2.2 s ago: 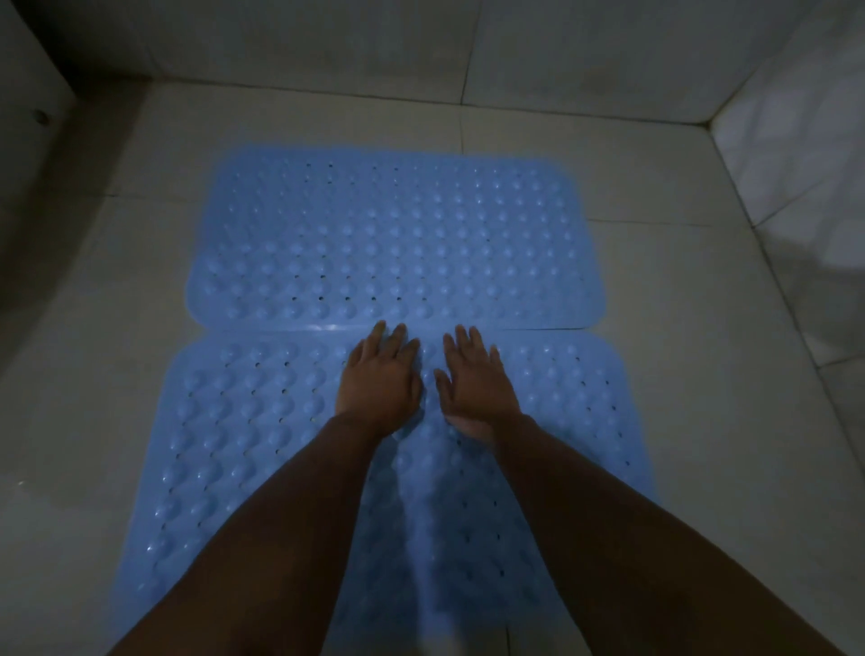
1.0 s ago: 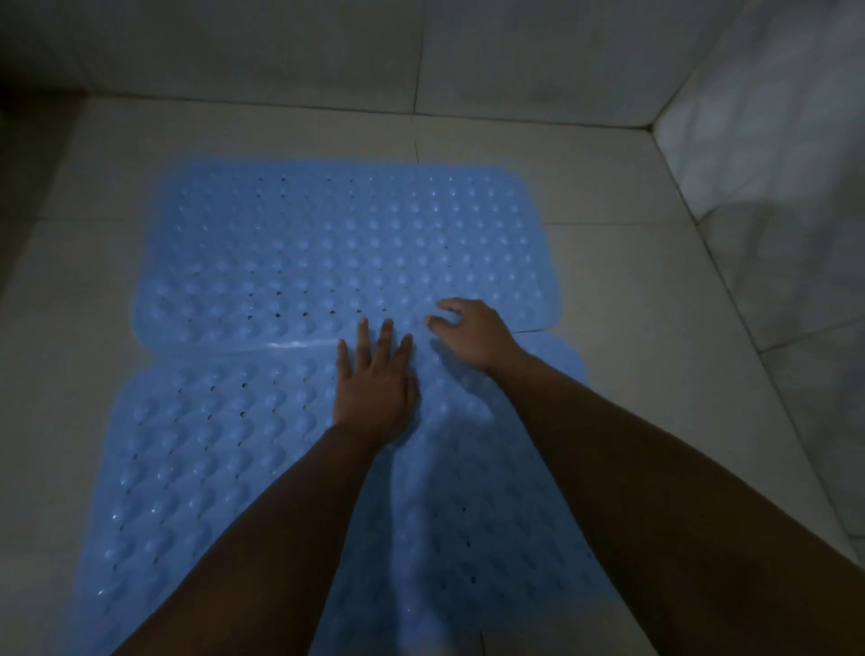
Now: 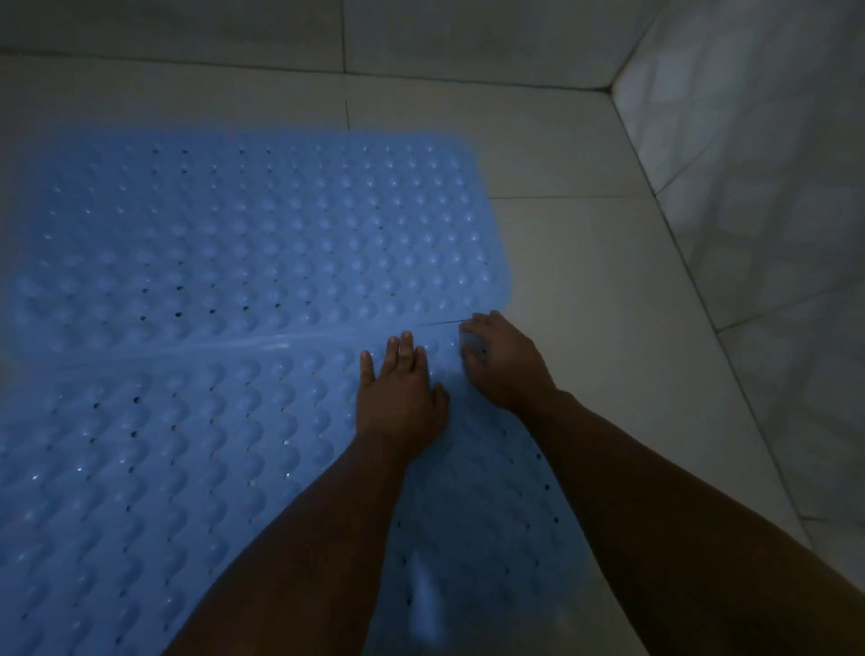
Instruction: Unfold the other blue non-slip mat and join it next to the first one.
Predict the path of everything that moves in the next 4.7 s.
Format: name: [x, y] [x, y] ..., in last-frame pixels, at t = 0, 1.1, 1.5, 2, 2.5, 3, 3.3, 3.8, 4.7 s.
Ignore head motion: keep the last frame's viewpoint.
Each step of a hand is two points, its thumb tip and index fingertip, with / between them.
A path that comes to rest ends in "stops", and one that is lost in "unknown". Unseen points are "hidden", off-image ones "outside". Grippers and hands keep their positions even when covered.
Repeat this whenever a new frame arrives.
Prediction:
blue non-slip mat: [277, 487] [249, 496] [237, 502] [249, 484] [256, 481] [274, 482] [267, 487] [253, 502] [255, 508]
left hand: [441, 384]/[419, 347] [369, 376]/[366, 332] [359, 388]/[357, 346] [402, 369]/[397, 333] [477, 368]/[466, 320] [541, 403]/[505, 345] [521, 369]/[498, 340] [461, 386]/[465, 359] [416, 395]/[414, 357]
right hand: [465, 345]/[466, 329] [412, 365]/[449, 328] [417, 387]/[446, 339] [416, 391]/[452, 339] [503, 309]/[495, 296] [537, 324]/[528, 319] [541, 333]/[531, 336] [470, 415]/[506, 365] [449, 398]/[473, 352]

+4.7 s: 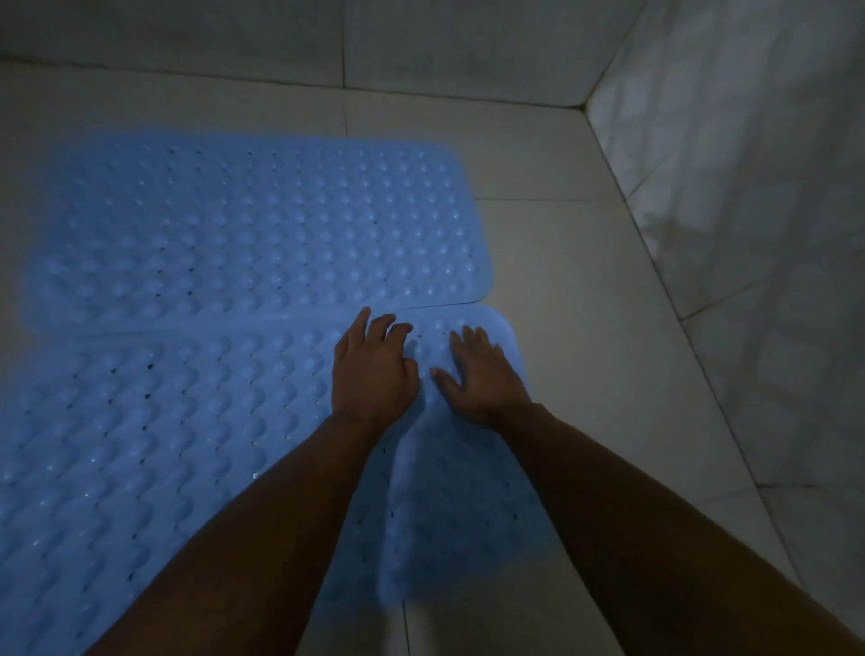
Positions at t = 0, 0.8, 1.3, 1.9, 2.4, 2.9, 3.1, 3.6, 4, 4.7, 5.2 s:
blue non-slip mat: [259, 460] [259, 456] [277, 452] [273, 456] [274, 465] [266, 462] [268, 462] [279, 458] [276, 464] [276, 459] [269, 470]
left hand: [404, 361]/[403, 330] [383, 361]/[381, 332] [463, 413]/[430, 359] [413, 356]/[405, 353] [315, 389]/[312, 359] [335, 396]/[334, 363] [383, 422]/[372, 378] [405, 426]/[373, 374] [306, 388]/[305, 375] [211, 408]/[204, 383] [307, 428]/[281, 373]
right hand: [435, 369]/[457, 330] [408, 399]/[447, 340] [456, 330]/[456, 319] [432, 325]/[435, 320] [353, 406]/[384, 358] [362, 369]/[380, 345] [372, 341]/[383, 322] [400, 338]/[403, 331] [347, 343]/[353, 341] [257, 439]/[305, 379] [281, 353]/[300, 349]

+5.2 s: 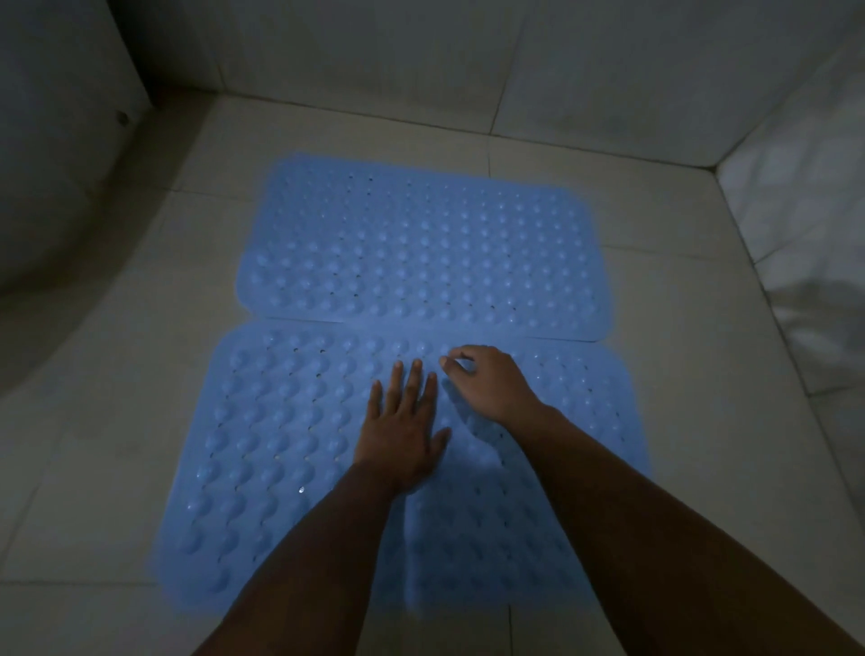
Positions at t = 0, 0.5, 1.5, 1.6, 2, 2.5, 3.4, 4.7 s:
blue non-slip mat: [412, 457] [424, 450] [430, 458] [431, 459] [417, 456] [428, 453] [426, 449] [416, 443]
left hand: [447, 427]/[427, 375] [457, 437]/[427, 382] [290, 410]/[281, 375] [282, 406]/[274, 375] [284, 402]/[278, 374] [369, 441]/[337, 384] [241, 404]/[243, 379] [318, 426]/[291, 373]
right hand: [440, 358]/[447, 357] [461, 356]/[458, 354] [315, 453]/[358, 396] [311, 458]/[358, 394] [329, 395]/[356, 379] [353, 379]/[358, 375] [279, 396]/[293, 372] [313, 352]/[319, 346]

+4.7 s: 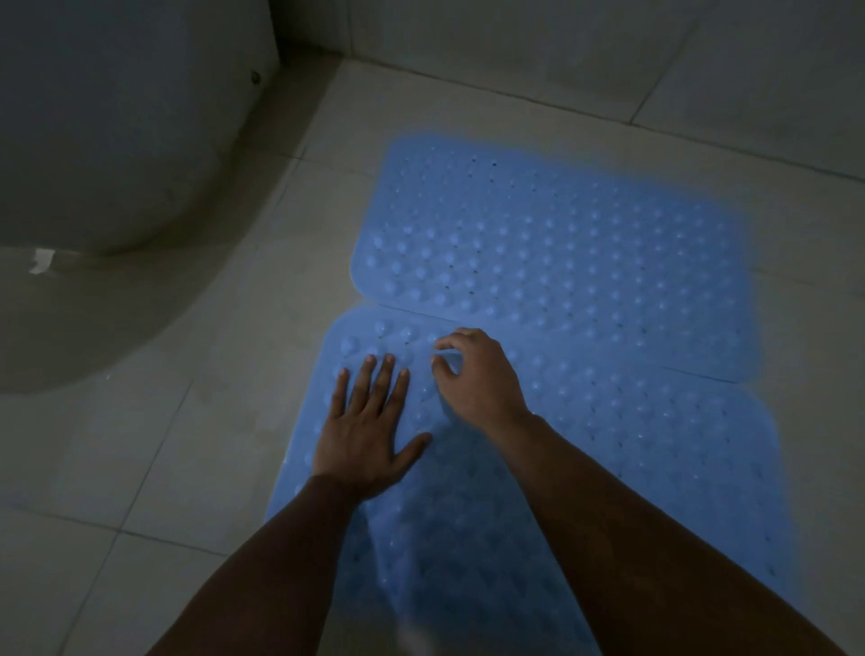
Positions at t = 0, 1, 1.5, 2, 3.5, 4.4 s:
left hand: [425, 432]/[400, 370] [265, 373]/[269, 347] [248, 373]/[247, 345] [404, 458]/[384, 401] [357, 408]/[356, 381] [544, 498]/[519, 429]
right hand: [435, 357]/[436, 348] [285, 439]/[333, 385] [282, 455]/[330, 382] [420, 361]/[419, 344] [369, 463]/[422, 407] [580, 399]/[573, 391]

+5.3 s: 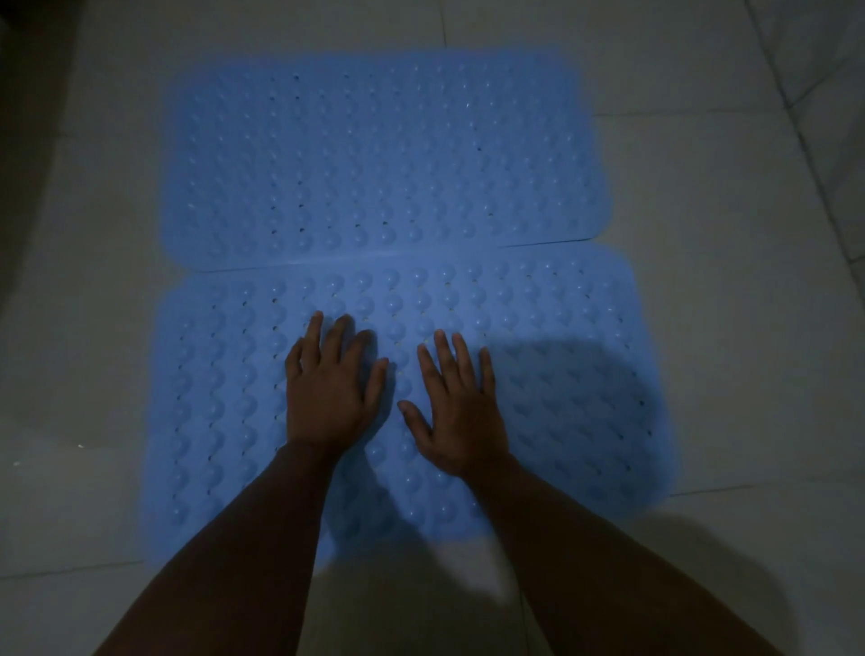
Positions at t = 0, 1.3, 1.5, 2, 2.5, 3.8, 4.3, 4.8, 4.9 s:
blue non-slip mat: [403, 390] [386, 387] [379, 398] [376, 391] [385, 396] [403, 391] stops
left hand: [378, 363]/[361, 335] [578, 425]/[550, 355] [565, 387]/[550, 344] [534, 365]/[530, 332] [546, 371]/[545, 341] [619, 479]/[599, 411] [467, 404]/[472, 377] [367, 397]/[364, 364] [364, 402]/[362, 368]
right hand: [407, 402]/[428, 349] [609, 305]/[607, 298] [599, 329]/[603, 313] [569, 390]/[605, 343] [579, 409]/[610, 360] [618, 341]/[618, 342] [529, 371]/[519, 354] [423, 447]/[460, 391] [421, 447]/[459, 390]

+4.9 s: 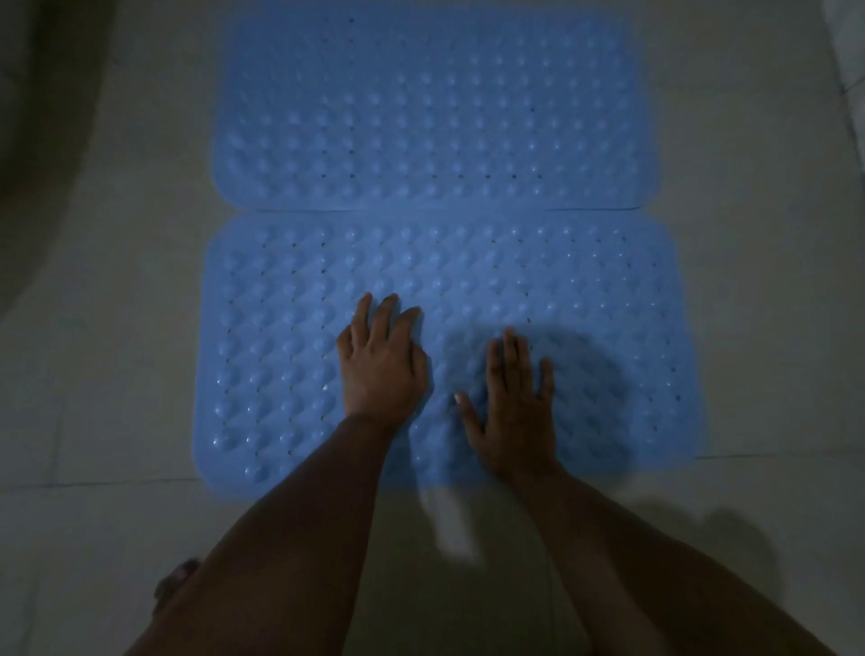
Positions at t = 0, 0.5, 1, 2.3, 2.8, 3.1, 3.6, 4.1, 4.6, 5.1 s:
blue non-slip mat: [446, 341] [437, 343] [448, 343] [456, 342] [458, 340] [466, 344] [461, 345] [452, 346] stops
left hand: [411, 346]/[408, 315] [488, 418]/[471, 359] [495, 427]/[471, 360] [321, 410]/[308, 364] [367, 425]/[327, 362] [267, 387]/[277, 360] [143, 391]/[143, 356] [144, 361]/[143, 327] [324, 293]/[335, 269] [395, 288]/[400, 261]
right hand: [461, 394]/[500, 343] [498, 298]/[509, 307] [469, 314]/[470, 301] [347, 343]/[356, 321] [365, 345]/[364, 329] [299, 348]/[292, 336] [194, 461]/[213, 390] [183, 459]/[205, 385] [394, 258]/[405, 241] [453, 261]/[452, 260]

